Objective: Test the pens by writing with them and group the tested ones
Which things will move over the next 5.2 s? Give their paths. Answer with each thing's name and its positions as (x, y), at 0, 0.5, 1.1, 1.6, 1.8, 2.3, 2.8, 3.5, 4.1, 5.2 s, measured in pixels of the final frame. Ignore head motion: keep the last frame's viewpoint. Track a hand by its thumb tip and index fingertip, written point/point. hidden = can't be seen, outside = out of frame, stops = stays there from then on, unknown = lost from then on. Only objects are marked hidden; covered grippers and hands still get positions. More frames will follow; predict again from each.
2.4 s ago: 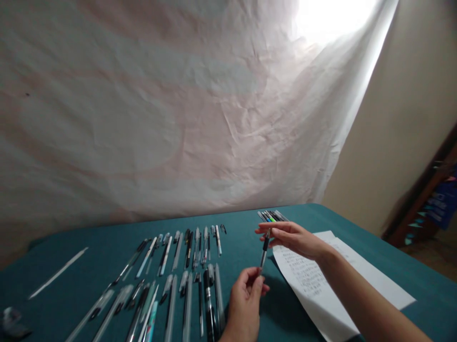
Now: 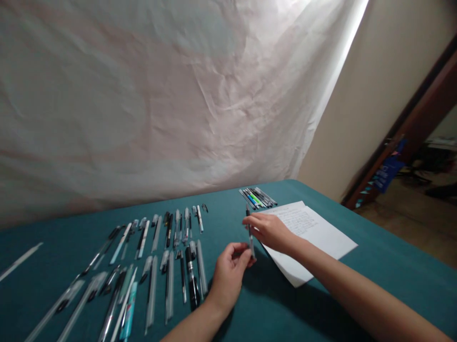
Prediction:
clear pen with black grip: (250, 234) (310, 243) (302, 285) (314, 241) (312, 241) (316, 240) (315, 241) (315, 241) (316, 241) (209, 211)
left hand: (251, 250)/(249, 247) (272, 283)/(277, 264) (274, 288)/(280, 264) (281, 295)/(283, 270) stops
right hand: (253, 226)/(243, 224) (295, 248)/(291, 242) (288, 283)/(285, 284) (297, 240)/(292, 241) (296, 240)/(293, 242) (298, 240)/(303, 247) (297, 241)/(301, 248) (298, 241)/(301, 248) (298, 241)/(302, 248) (208, 214)/(201, 207)

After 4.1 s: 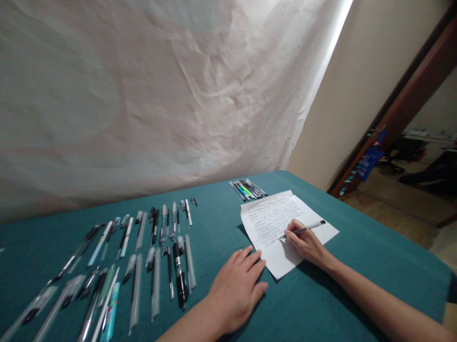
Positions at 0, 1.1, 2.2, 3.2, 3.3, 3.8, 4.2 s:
clear pen with black grip: (303, 230) (197, 205) (237, 226) (301, 224) stops
pen cap with black clip: (194, 201) (188, 204) (216, 217) (238, 245) stops
left hand: (268, 287)/(271, 263) (238, 258)/(241, 249) (223, 238)/(221, 231) (235, 238)/(234, 236) stops
right hand: (285, 231)/(290, 237) (196, 208)/(188, 202) (228, 221)/(223, 214) (285, 228)/(289, 235) stops

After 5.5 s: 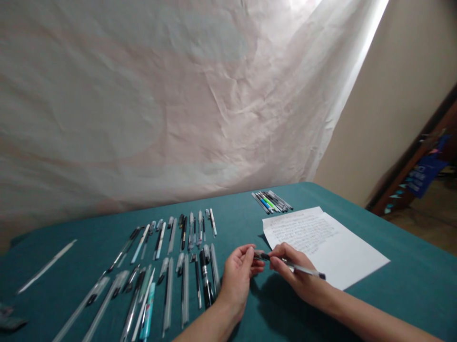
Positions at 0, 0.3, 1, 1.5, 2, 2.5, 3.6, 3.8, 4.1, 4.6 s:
clear pen with black grip: (295, 266) (284, 273) (276, 259) (281, 196) (282, 200) hidden (280, 202) stops
pen cap with black clip: (259, 256) (255, 256) (254, 255) (269, 191) (273, 193) hidden (270, 195) stops
white pen: (213, 222) (213, 222) (213, 222) (213, 222) (213, 222) (213, 222) (211, 221) (220, 226) (232, 235) (241, 234)
clear pen cap: (208, 214) (208, 214) (208, 214) (208, 214) (208, 214) (208, 214) (215, 222) (216, 224) (226, 230) (228, 230)
left hand: (253, 247)/(255, 247) (250, 247)/(249, 244) (245, 246)/(242, 246) (246, 245)/(239, 241) (248, 247)/(244, 245) (245, 249)/(246, 249) (240, 252)/(244, 251) stops
right hand: (272, 261)/(272, 264) (263, 265)/(267, 271) (278, 266)/(271, 262) (288, 202)/(289, 205) (289, 202)/(292, 207) (256, 197)/(255, 197) (211, 223)/(209, 225) (221, 229)/(216, 229) (233, 236)/(225, 235) (245, 242)/(243, 232)

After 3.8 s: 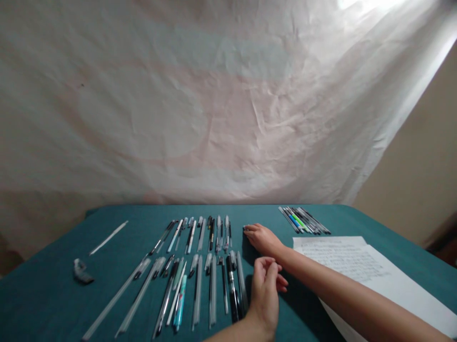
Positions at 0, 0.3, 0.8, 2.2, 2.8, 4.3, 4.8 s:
white pen: (247, 233) (260, 244) (268, 246) (269, 253) (269, 253) (274, 278) (279, 284)
clear pen cap: (244, 230) (256, 238) (260, 239) stops
left hand: (272, 263)/(275, 263) (273, 262)/(275, 262) (272, 262)/(273, 261) (230, 212)/(233, 218) (232, 212)/(235, 218) (265, 253)/(270, 258) (272, 255)/(278, 259)
right hand: (249, 236)/(243, 235) (262, 246)/(253, 243) (274, 255)/(271, 244) (278, 270)/(272, 274) (278, 269)/(271, 272) (261, 243)/(265, 246) (273, 242)/(269, 240)

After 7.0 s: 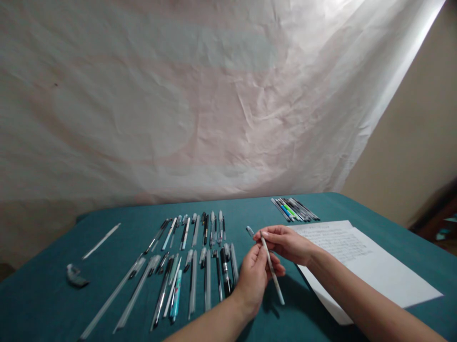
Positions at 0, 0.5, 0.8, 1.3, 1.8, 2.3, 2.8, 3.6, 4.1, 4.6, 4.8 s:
white pen: (273, 272) (272, 270) (273, 271) (276, 272) (272, 269) (273, 270) (273, 270) (272, 265) (286, 272) (366, 249) (369, 250)
left hand: (266, 245)/(273, 246) (265, 244)/(271, 245) (266, 245)/(274, 250) (268, 246)/(276, 246) (266, 244)/(272, 245) (267, 244)/(272, 247) (267, 245)/(272, 247) (265, 242)/(267, 243) (277, 249)/(282, 251) outside/(343, 307) outside/(342, 308)
right hand: (264, 234)/(258, 240) (264, 234)/(261, 241) (264, 235)/(260, 241) (267, 235)/(260, 241) (266, 231)/(257, 236) (266, 233)/(262, 238) (265, 232)/(261, 240) (266, 230)/(262, 228) (287, 270)/(272, 255) (356, 246)/(350, 253) (363, 245)/(349, 251)

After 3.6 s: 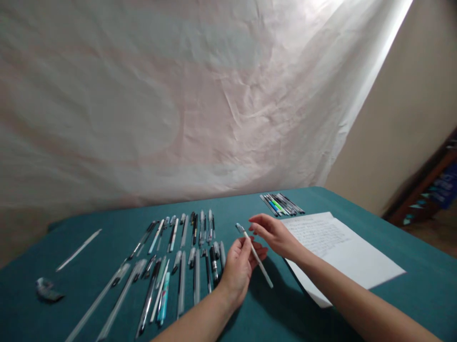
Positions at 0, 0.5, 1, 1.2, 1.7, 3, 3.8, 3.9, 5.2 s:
white pen: (258, 260) (272, 266) (343, 238) (346, 239) (343, 246) (350, 251) (350, 252) (351, 251) (326, 242)
left hand: (251, 239)/(254, 239) (263, 245)/(268, 246) (322, 332)/(323, 294) (326, 341)/(323, 294) (325, 339)/(321, 294) unknown
right hand: (253, 227)/(250, 225) (273, 264)/(259, 251) (334, 236)/(330, 243) (341, 234)/(329, 241) (327, 246)/(324, 249) (330, 251)/(335, 258) (331, 251)/(336, 258) (331, 251)/(336, 258) (306, 235)/(296, 233)

